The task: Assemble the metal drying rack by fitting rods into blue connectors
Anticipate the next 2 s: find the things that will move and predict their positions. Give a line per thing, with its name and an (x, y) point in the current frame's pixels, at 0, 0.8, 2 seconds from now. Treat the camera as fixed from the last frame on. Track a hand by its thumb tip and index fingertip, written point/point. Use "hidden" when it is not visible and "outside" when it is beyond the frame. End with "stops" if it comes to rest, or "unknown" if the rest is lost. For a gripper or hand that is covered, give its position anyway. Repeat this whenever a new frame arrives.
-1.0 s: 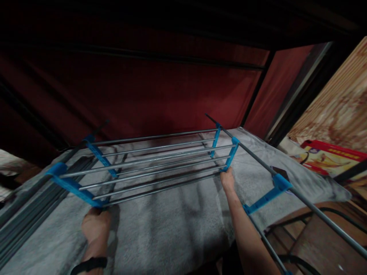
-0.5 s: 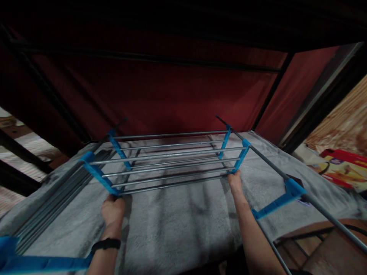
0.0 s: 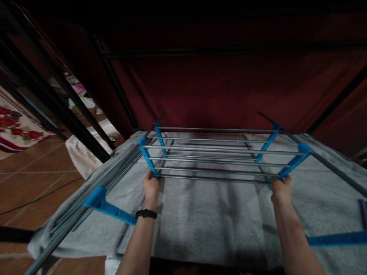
metal rack with blue connectors: (212, 163) (208, 161) (207, 157)
left hand: (156, 180)/(157, 169) (157, 169)/(157, 168) unknown

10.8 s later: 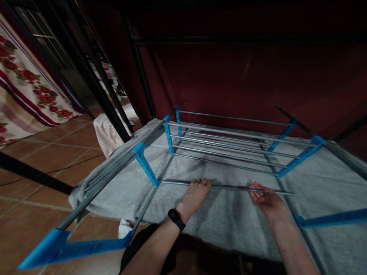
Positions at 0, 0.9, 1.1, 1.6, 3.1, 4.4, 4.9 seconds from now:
gray metal rod: (225, 187) (222, 187) (222, 187) (222, 188) (217, 193) (217, 195) (220, 197)
left hand: (205, 189)/(210, 189) (199, 191)/(205, 190) (199, 190)/(206, 189) (198, 190)/(206, 190) (221, 198)/(227, 193) (222, 200)/(233, 197) (222, 201)/(233, 202)

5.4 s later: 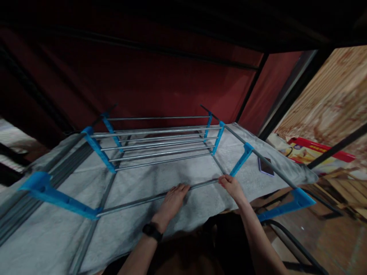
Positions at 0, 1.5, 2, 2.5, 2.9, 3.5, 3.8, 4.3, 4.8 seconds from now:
left hand: (179, 196)/(190, 188) (181, 191)/(189, 186) (184, 187)/(190, 186) (186, 185)/(189, 184) stops

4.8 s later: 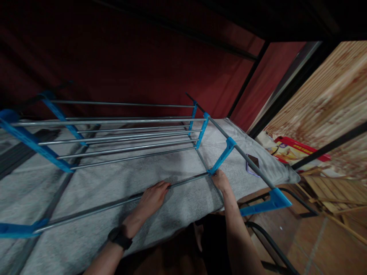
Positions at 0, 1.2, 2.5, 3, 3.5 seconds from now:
left hand: (166, 190)/(172, 188) (159, 198)/(160, 195) (158, 193)/(159, 192) (161, 192)/(162, 190) (165, 191)/(163, 191)

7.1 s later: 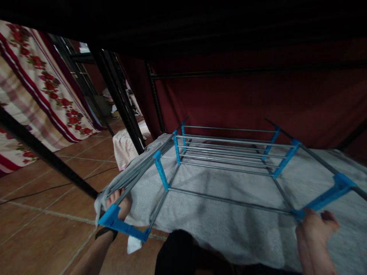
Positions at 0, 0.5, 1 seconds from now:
right hand: (301, 204)/(319, 211) (249, 196)/(246, 192) (224, 202)/(224, 203)

